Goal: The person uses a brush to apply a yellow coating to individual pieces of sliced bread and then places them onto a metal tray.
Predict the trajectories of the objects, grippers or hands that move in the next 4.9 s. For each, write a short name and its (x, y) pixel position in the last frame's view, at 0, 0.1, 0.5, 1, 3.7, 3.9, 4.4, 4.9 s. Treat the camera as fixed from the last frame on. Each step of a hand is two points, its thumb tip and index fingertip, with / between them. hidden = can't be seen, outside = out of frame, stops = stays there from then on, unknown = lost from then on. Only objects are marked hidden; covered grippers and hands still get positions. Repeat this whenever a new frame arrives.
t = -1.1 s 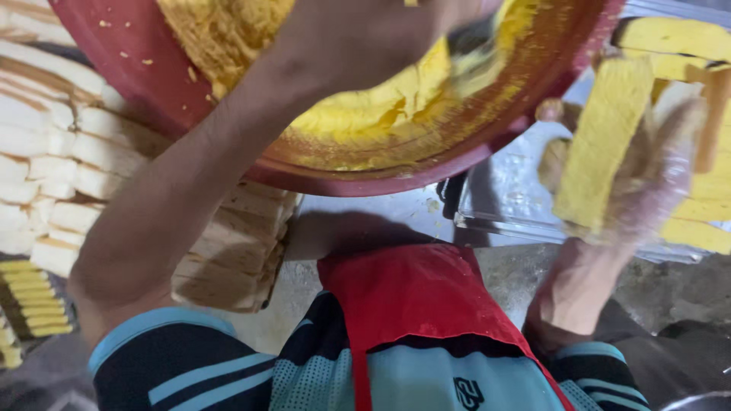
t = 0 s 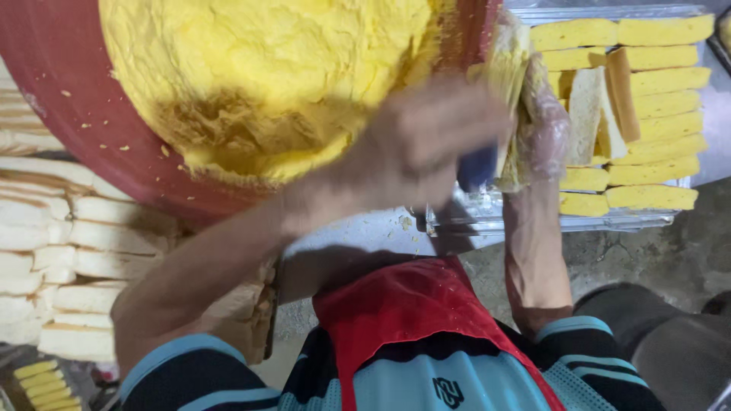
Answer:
blue-handled brush: (480, 154) (466, 196) (478, 234) (484, 18) (472, 34) (460, 185) (490, 145) (528, 68)
yellow-coated bread slice: (508, 103) (504, 105) (535, 103) (495, 116) (500, 119) (523, 105) (540, 107) (528, 132)
left hand: (474, 119)/(509, 117) (484, 170)/(501, 168) (499, 194)/(509, 177) outside (473, 86)/(476, 69) (494, 187)/(501, 168) (521, 150)/(521, 129) (538, 113)/(526, 99)
right hand: (541, 75)/(505, 56) (540, 72)/(498, 57) (562, 61)/(512, 39) (538, 71)/(490, 59) (544, 84)/(507, 63) (554, 83)/(520, 51) (574, 78)/(544, 65) (561, 93)/(540, 73)

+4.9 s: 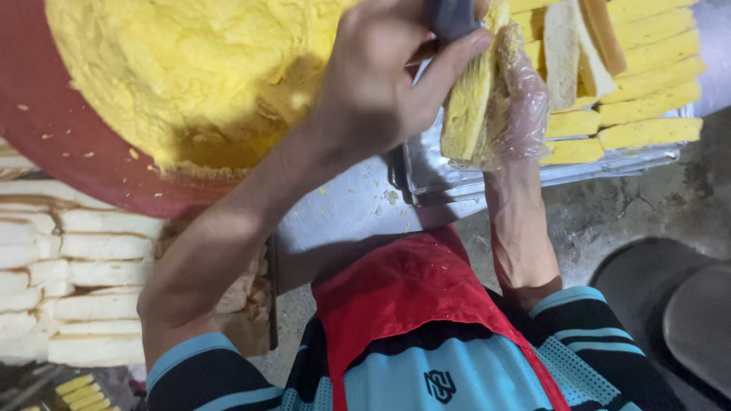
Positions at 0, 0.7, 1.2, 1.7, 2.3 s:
blue-handled brush: (453, 18) (185, 104) (144, 164) (145, 204) (60, 148)
yellow-coated bread slice: (471, 91) (480, 58) (429, 11) outside outside
bread slice with brown crust: (603, 32) (603, 32) (603, 32) (603, 32) (629, 15)
left hand: (476, 68)/(459, 55) (249, 99)/(248, 92) (188, 153)/(180, 147) (192, 189)/(171, 172) (117, 140)/(108, 129)
right hand: (520, 38)/(496, 19) (465, 87)/(466, 33) (369, 47)/(339, 7) (399, 28)/outside (594, 7)/outside

